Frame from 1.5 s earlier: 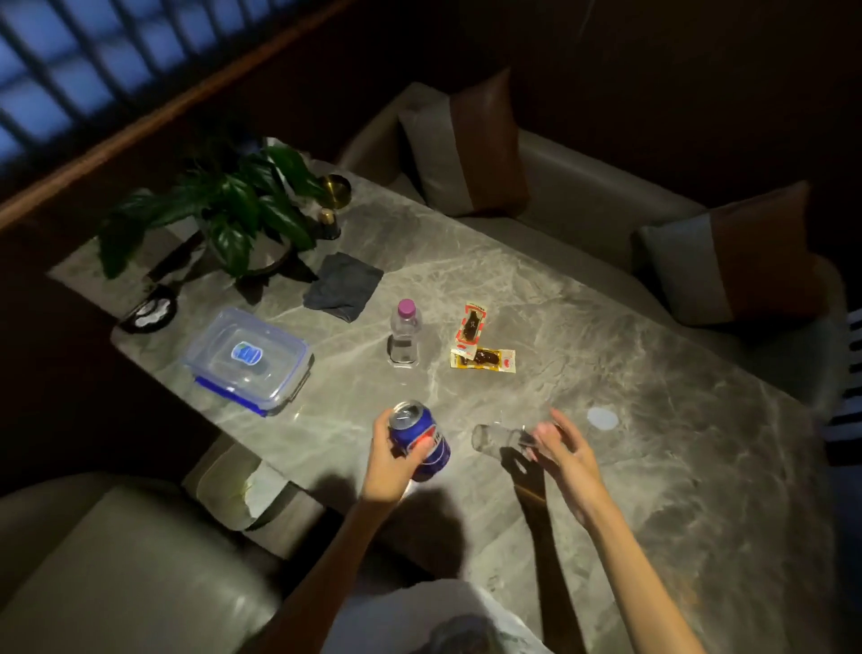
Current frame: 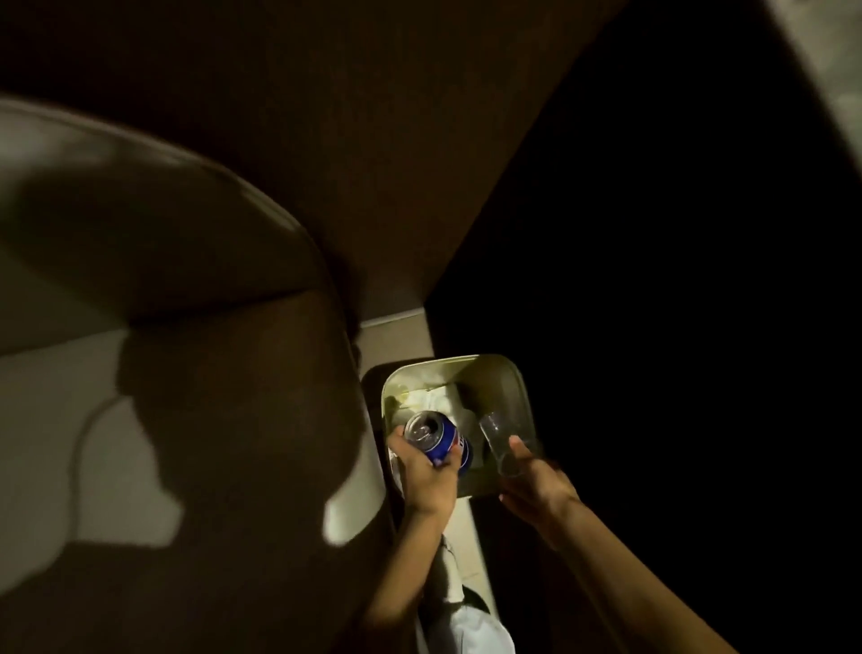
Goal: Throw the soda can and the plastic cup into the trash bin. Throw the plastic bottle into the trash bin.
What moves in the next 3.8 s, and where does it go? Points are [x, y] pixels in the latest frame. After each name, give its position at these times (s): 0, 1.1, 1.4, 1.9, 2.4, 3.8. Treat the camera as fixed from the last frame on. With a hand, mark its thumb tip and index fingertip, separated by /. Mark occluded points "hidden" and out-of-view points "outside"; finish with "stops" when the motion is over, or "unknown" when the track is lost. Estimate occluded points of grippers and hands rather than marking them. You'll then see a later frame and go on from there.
blue soda can: [438, 440] [413, 411] stops
left hand: [456, 455]/[410, 427] outside/[504, 653] unknown
right hand: [508, 440]/[515, 464] outside/[765, 618] unknown

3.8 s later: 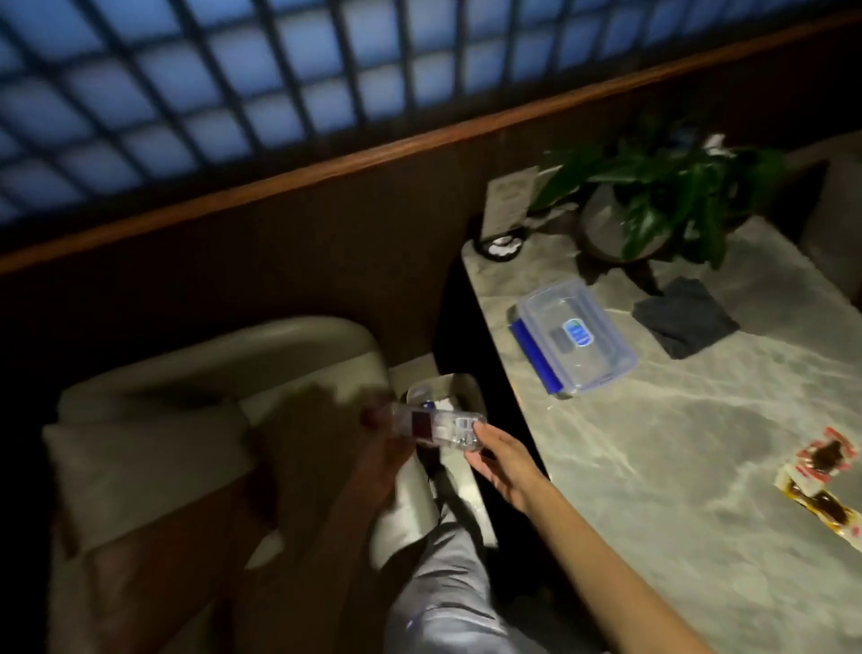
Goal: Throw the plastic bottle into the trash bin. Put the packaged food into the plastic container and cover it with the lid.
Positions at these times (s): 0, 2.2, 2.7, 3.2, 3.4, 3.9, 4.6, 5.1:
plastic bottle with pink cap: [431, 427] hidden [449, 402] [449, 402] [449, 402] [449, 402] hidden hidden
clear container with blue clips: [571, 341] [571, 341] [571, 341] [571, 341] [571, 341] [571, 341] [573, 353] [689, 555]
clear lid with blue label: [576, 333] [576, 333] [576, 333] [576, 333] [576, 333] [576, 333] [591, 343] [723, 562]
right hand: [472, 428]/[465, 433] [465, 398]/[465, 407] [457, 415]/[464, 401] [599, 455]/[594, 442] [724, 475]/[709, 466] [681, 390]/[668, 395] [626, 389]/[623, 376] [770, 646]/[778, 629]

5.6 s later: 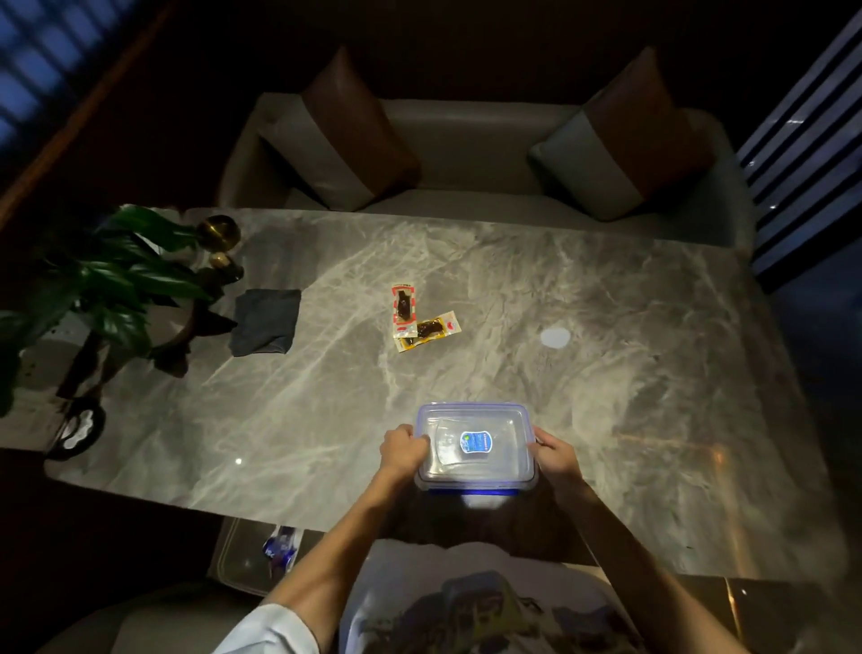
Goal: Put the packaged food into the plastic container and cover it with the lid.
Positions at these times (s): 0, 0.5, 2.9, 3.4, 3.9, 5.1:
clear lid with blue label: [474, 442] [499, 406] [564, 447] stops
red snack packet: [404, 309] [404, 309] hidden [426, 323] [446, 346] [479, 419]
yellow snack packet: [428, 330] [428, 330] [428, 330] [431, 331] [447, 334] [479, 438]
left hand: [426, 440]/[423, 444] [446, 388]/[441, 376] unknown
right hand: [528, 451]/[517, 437] [569, 430]/[565, 422] unknown

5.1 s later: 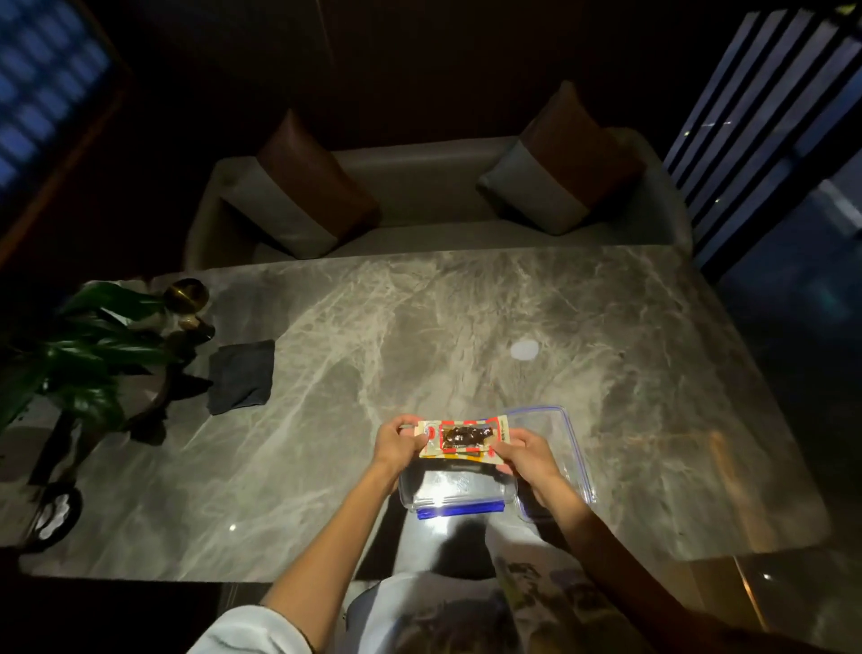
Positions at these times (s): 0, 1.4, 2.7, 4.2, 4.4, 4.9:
clear lid with blue label: [550, 456] [550, 456] [549, 441] [459, 462] stops
red snack packet: [462, 437] [456, 459] stops
left hand: [426, 442]/[426, 427] [434, 467]/[433, 460] [546, 394]/[546, 398] [409, 460]/[399, 434] [405, 459]/[405, 442] [404, 463]/[411, 445]
right hand: [491, 442]/[492, 439] [482, 463]/[493, 453] [584, 507]/[589, 492] [510, 474]/[509, 470] [508, 469]/[509, 470] [511, 467]/[507, 462]

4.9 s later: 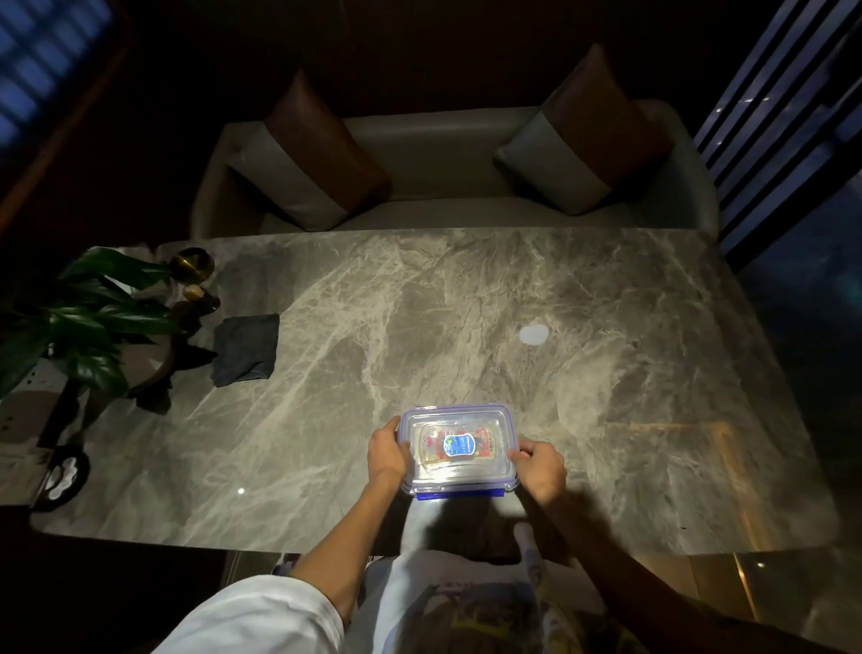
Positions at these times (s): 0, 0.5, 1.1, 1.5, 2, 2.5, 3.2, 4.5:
clear container with blue clips: [459, 453] [459, 453] [459, 453] [459, 453] [459, 453] [459, 453] [458, 444] [447, 426]
clear lid with blue label: [459, 445] [458, 444] [460, 439] [457, 441] [458, 441] [459, 439] [459, 437] [446, 420]
red snack packet: [458, 446] [458, 446] [458, 446] [458, 446] [458, 446] [458, 446] [458, 446] [447, 430]
left hand: [404, 445]/[412, 428] [416, 451]/[403, 424] [441, 426]/[431, 393] [455, 414]/[449, 410] [450, 402]/[454, 398] [427, 455]/[389, 475] [436, 461]/[440, 470] [425, 439]/[401, 454]
right hand: [513, 454]/[510, 449] [514, 449]/[524, 465] [498, 435]/[519, 415] [482, 447]/[496, 437] [484, 444]/[500, 439] [477, 432]/[492, 437] [481, 433]/[497, 433] [504, 421]/[506, 415]

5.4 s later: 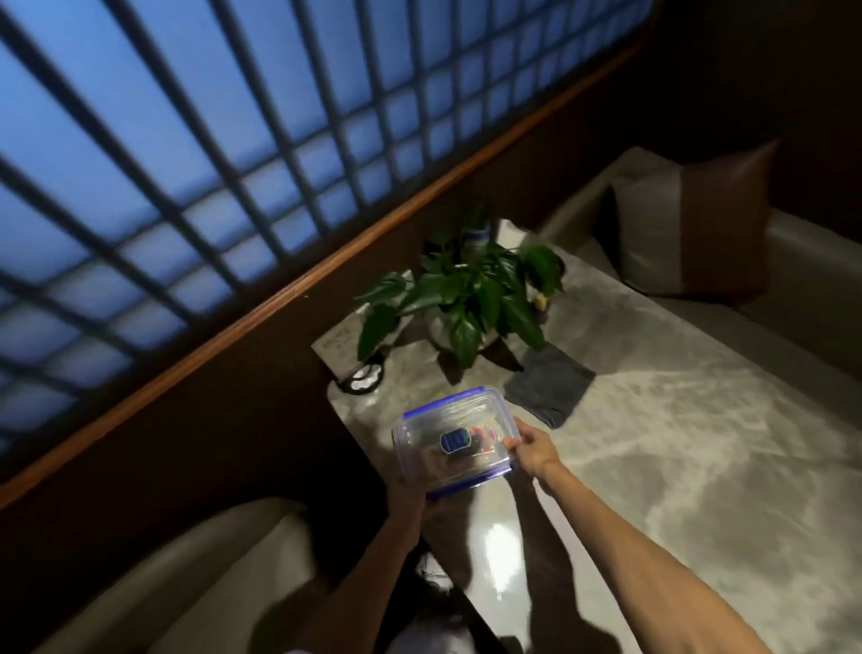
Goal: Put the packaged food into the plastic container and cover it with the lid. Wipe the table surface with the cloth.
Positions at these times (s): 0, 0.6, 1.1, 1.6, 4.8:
clear container with blue clips: [455, 444] [428, 418] [428, 418] [429, 399] [429, 399]
clear lid with blue label: [455, 440] [427, 413] [426, 413] [430, 396] [430, 396]
red snack packet: [459, 450] [424, 409] [425, 408] [438, 406] hidden
left hand: [432, 480]/[427, 473] [417, 435]/[396, 446] [399, 447]/[401, 453] [432, 448]/[413, 428] outside
right hand: [507, 443]/[510, 422] [459, 385]/[465, 388] [455, 401]/[470, 386] [588, 447]/[584, 447] unknown

